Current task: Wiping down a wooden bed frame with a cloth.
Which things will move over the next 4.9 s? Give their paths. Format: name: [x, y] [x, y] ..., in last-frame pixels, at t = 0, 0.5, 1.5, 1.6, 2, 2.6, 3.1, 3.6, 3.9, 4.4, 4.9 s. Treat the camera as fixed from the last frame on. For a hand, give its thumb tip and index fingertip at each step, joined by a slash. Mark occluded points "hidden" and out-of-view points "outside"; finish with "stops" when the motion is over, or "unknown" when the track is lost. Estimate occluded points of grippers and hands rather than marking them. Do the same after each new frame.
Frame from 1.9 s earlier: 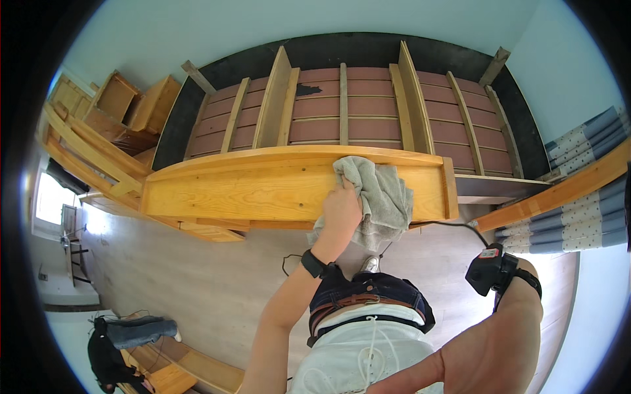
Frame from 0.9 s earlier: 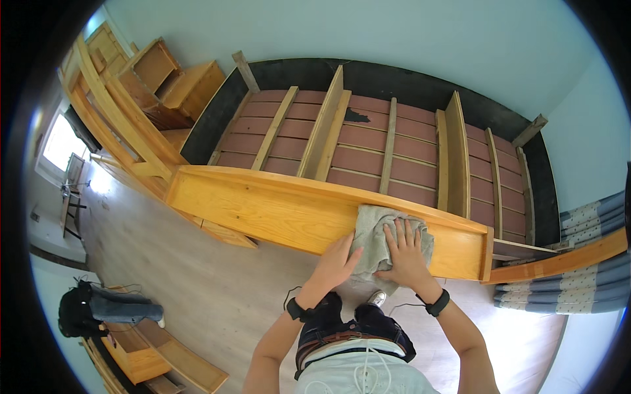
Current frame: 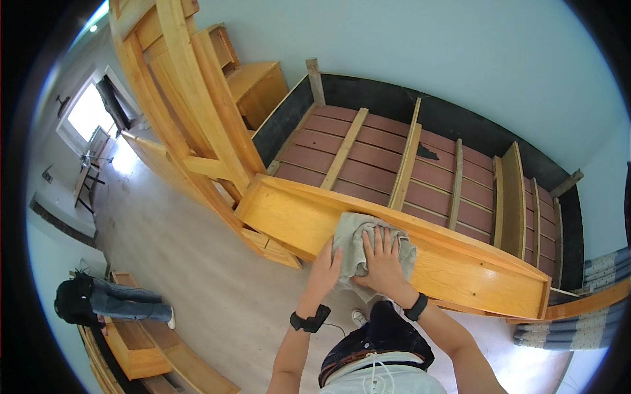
grey cleaning cloth: [371, 250] [308, 228] [273, 209] [274, 210] [270, 215] [277, 214] [281, 215] [321, 230] [381, 253] [460, 276] [357, 209]
left hand: [340, 250]/[335, 236] [284, 233]/[271, 219] [259, 219]/[261, 202] [260, 218]/[263, 201] [248, 218]/[240, 193] [262, 222]/[259, 196] [278, 232]/[270, 198] [321, 253]/[312, 209] [383, 283]/[374, 234] [451, 297]/[461, 260] [322, 224]/[323, 195]
right hand: [355, 279]/[367, 232] [296, 257]/[298, 211] [256, 234]/[265, 204] [255, 235]/[265, 203] [257, 241]/[269, 207] [267, 239]/[274, 211] [269, 238]/[272, 206] [309, 254]/[313, 224] [362, 278]/[374, 247] [427, 300]/[450, 272] [346, 238]/[354, 204]

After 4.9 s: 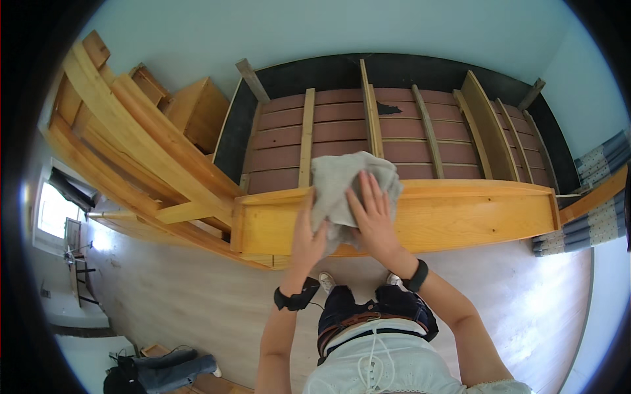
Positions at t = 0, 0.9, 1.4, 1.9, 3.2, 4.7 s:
grey cleaning cloth: [351, 192] [288, 214] [379, 205] [468, 199] [428, 198] [336, 199]
right hand: [350, 225]/[347, 189] [305, 213]/[289, 183] [392, 206]/[385, 175] [480, 204]/[483, 171] [429, 197]/[423, 167] [359, 202]/[337, 171]

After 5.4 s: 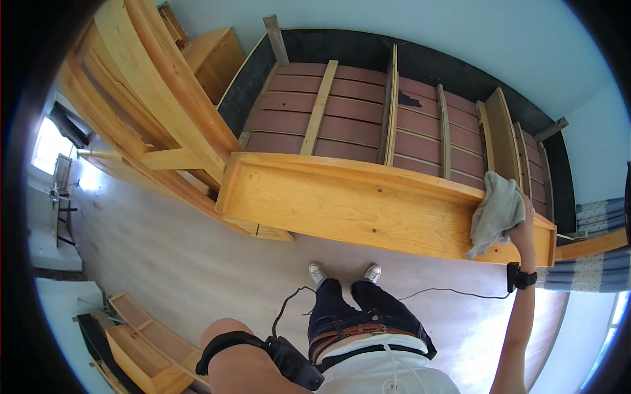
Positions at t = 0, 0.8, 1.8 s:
grey cleaning cloth: [497, 212] [475, 206] [313, 213]
left hand: outside [403, 228]/[419, 207] [272, 245]/[272, 195]
right hand: [507, 215]/[514, 191] [480, 217]/[489, 179] [290, 233]/[283, 206]

